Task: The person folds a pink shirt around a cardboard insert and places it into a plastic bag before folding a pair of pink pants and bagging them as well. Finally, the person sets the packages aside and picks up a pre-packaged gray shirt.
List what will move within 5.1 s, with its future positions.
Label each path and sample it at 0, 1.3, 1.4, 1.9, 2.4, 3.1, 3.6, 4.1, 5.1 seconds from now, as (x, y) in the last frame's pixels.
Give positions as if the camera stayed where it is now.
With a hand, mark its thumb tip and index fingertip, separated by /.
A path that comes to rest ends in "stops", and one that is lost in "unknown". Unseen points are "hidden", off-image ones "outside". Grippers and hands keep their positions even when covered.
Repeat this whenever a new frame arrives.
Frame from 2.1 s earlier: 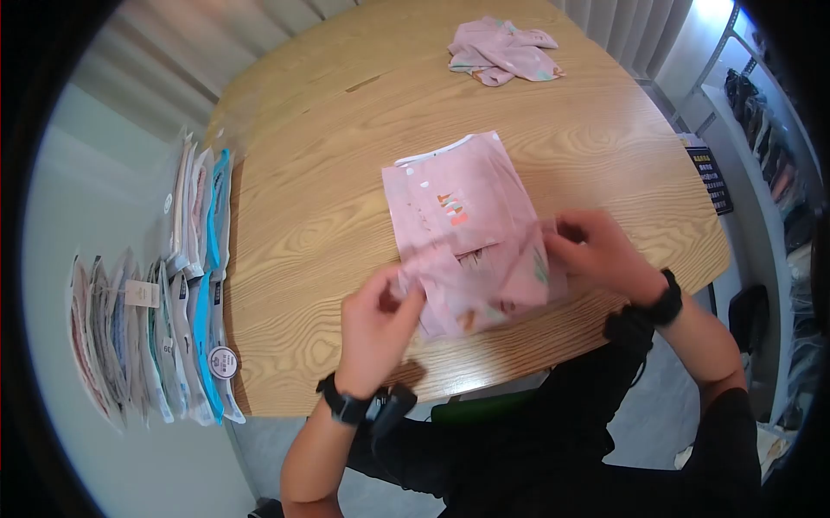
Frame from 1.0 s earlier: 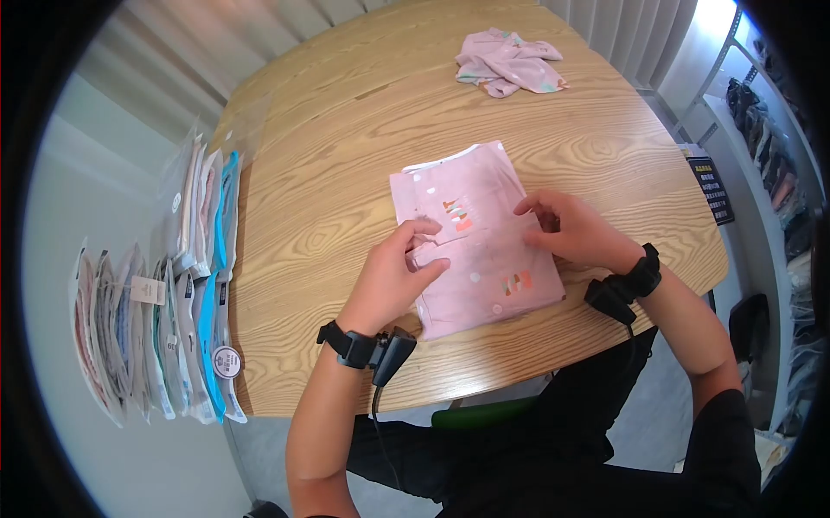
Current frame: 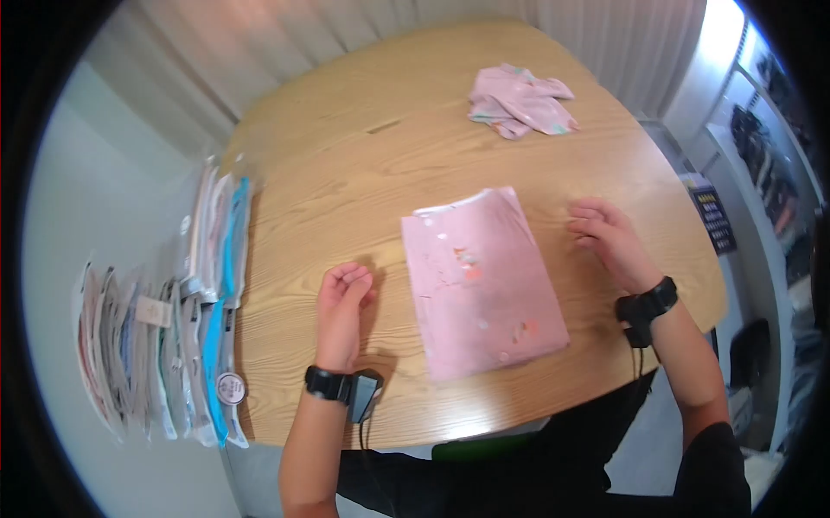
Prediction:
folded pink shirt: (482, 282) (482, 282) (482, 282) (477, 310) (562, 346) (619, 366) (581, 402) (562, 408) (545, 381)
clear plastic bag: (253, 149) (260, 146) (262, 144) (295, 171) (371, 325) (406, 302) (393, 283) (335, 263) (487, 271)
left hand: (370, 280)/(362, 267) (295, 165)/(276, 166) (298, 167)/(277, 170) (329, 233)/(308, 223) (410, 329)/(387, 309) (446, 367)/(431, 357) (437, 334)/(416, 345) (337, 310)/(290, 311) (448, 352)/(447, 337)
right hand: (581, 224)/(576, 205) (475, 215)/(470, 183) (479, 220)/(476, 189) (493, 262)/(501, 219) (617, 334)/(614, 311) (672, 381)/(668, 350) (644, 410)/(638, 376) (632, 417)/(620, 371) (608, 402)/(599, 374)

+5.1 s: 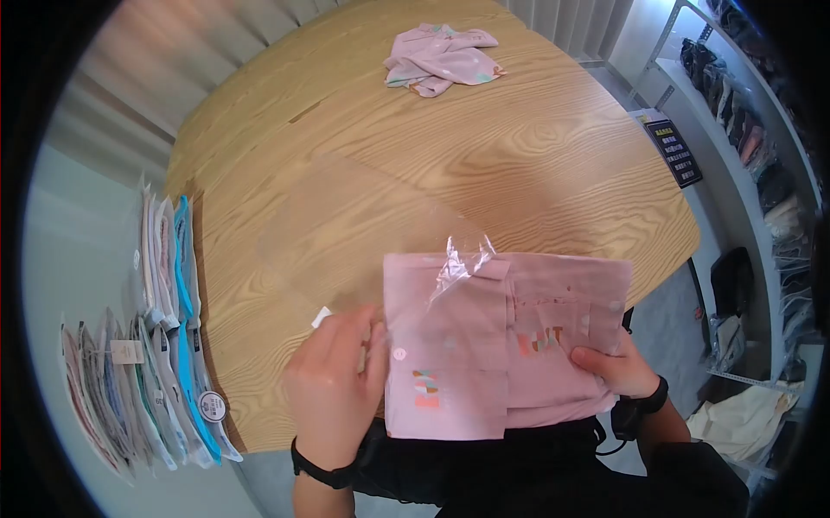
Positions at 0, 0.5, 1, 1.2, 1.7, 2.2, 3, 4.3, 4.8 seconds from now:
folded pink shirt: (503, 343) (476, 289) (381, 255) (380, 258) (373, 250) (362, 242) (369, 246) (350, 246) (332, 239)
clear plastic bag: (370, 246) (387, 267) (407, 261) (412, 270) (400, 262) (389, 248) (391, 253) (364, 262) (346, 259)
left hand: (377, 333)/(371, 318) (453, 369)/(460, 338) (460, 370)/(463, 338) (444, 395)/(434, 365) (387, 375)/(345, 344) (371, 362)/(340, 328) (368, 362)/(340, 334) (330, 368)/(301, 358) (380, 362)/(347, 320)
right hand: (573, 359)/(559, 329) (533, 343)/(525, 314) (443, 326)/(425, 289) (500, 364)/(483, 340) (485, 300)/(480, 242) (440, 267)/(435, 230) (427, 277)/(449, 259) (446, 180)/(429, 147) (453, 89)/(451, 83)

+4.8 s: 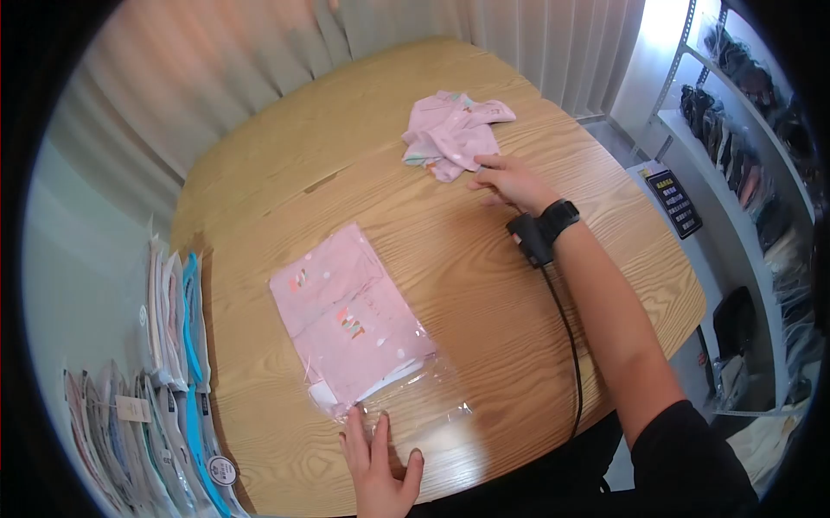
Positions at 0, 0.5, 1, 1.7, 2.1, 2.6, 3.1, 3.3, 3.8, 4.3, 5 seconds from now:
folded pink shirt: (348, 317) (290, 271) (275, 265) stops
clear plastic bag: (361, 337) (286, 285) (273, 279) stops
pink patterned pants: (453, 132) (464, 142) (454, 143) (429, 154) (428, 149) (418, 150) (480, 287) (511, 345) (499, 343) (493, 363) (501, 371)
left hand: (408, 455)/(377, 418) (328, 388)/(317, 347) (447, 292)/(435, 253) (439, 277)/(379, 230) (415, 272)/(355, 230) (413, 270)/(351, 233) (412, 411)/(381, 380) (405, 445)/(379, 424) (468, 488)/(473, 451) (486, 500)/(481, 469) (421, 513)/(419, 503)
right hand: (477, 174)/(473, 165) (483, 169)/(462, 173) (433, 223)/(423, 229) (513, 122)/(516, 118) (496, 122)/(520, 106) (498, 135)/(500, 142) (603, 328)/(593, 299) (624, 363)/(631, 321) (616, 354)/(624, 336) (635, 323)/(635, 314) (641, 334)/(637, 305)

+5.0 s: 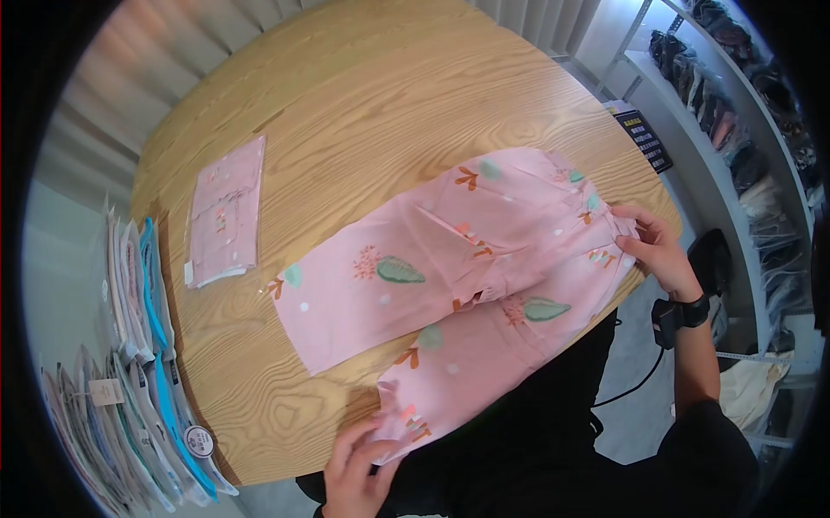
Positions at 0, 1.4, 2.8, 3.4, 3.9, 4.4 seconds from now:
pink patterned pants: (467, 278) (458, 298) (450, 312) (452, 311) (459, 323) (368, 397)
left hand: (399, 456)/(393, 444) (367, 395)/(350, 378) (306, 373)/(285, 361) (314, 378)/(300, 377) (299, 382)/(296, 356) (295, 422)/(299, 378)
right hand: (619, 242)/(610, 211) (598, 232)/(588, 207) (585, 242)/(598, 210) (593, 219)/(597, 209) (620, 182)/(627, 164) (406, 351)/(396, 291)

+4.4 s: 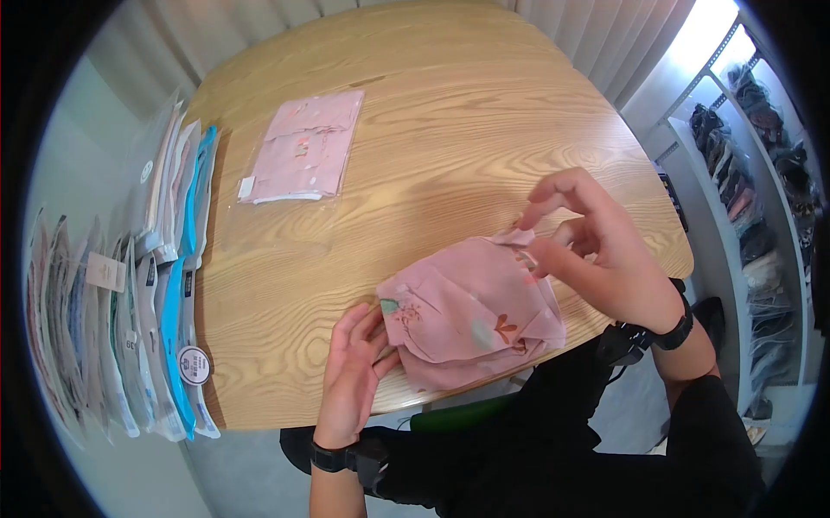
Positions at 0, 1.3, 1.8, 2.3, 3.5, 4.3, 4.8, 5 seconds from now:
pink patterned pants: (469, 311) (479, 304) (476, 307) (474, 300) (486, 306) (537, 365) (547, 328) (537, 328)
left hand: (360, 341)/(365, 302) (416, 333)/(387, 314) (412, 304)/(383, 287) (407, 293)/(387, 275) (435, 307)/(407, 272) unknown
right hand: (539, 254)/(539, 208) (552, 319)/(553, 287) (552, 317)/(552, 288) (554, 315)/(552, 286) (583, 317)/(568, 269) (551, 372)/(522, 363) (600, 321)/(554, 311) (594, 303)/(541, 295)

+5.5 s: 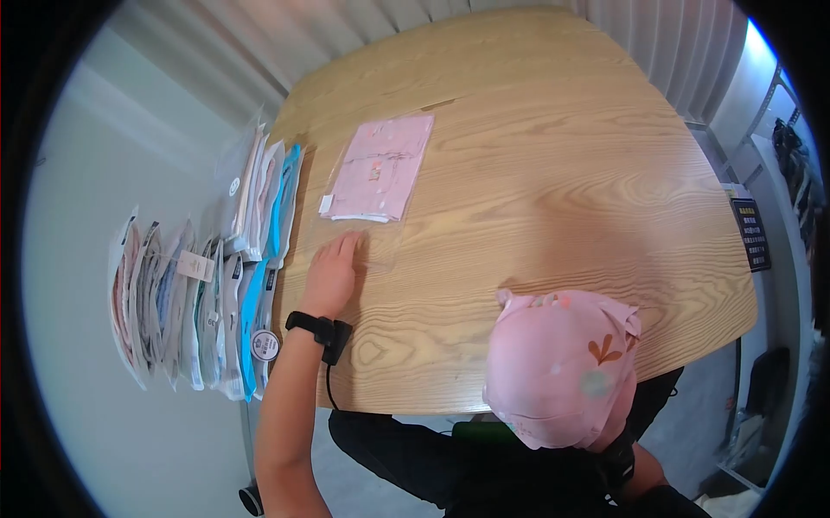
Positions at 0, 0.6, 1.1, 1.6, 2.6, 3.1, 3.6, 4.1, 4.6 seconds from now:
folded pink shirt: (380, 168) (425, 216) (464, 243) (472, 219) (455, 196) (435, 180) (412, 253) (442, 254) (463, 265)
clear plastic bag: (375, 184) (434, 229) (477, 264) (487, 293) (471, 272) (469, 263) (435, 284) (474, 281) (481, 277)
pink patterned pants: (562, 366) (518, 376) (507, 333) (482, 310) (475, 283) (478, 258) (428, 242) (435, 247) (450, 248)
left hand: (351, 259)/(355, 237) (443, 294)/(450, 276) (494, 379)/(523, 342) (517, 420)/(552, 386) (500, 393)/(528, 369) (506, 404)/(533, 385) (510, 414)/(534, 401) (456, 341)/(477, 318) (427, 248)/(414, 226)
right hand: (611, 332)/(562, 315) (572, 345)/(521, 336) (552, 324)/(511, 318) (534, 278)/(496, 270) (527, 261)/(481, 254) (511, 257)/(465, 254) (466, 255)/(423, 259) (473, 241)/(432, 247) (475, 205)/(435, 214)

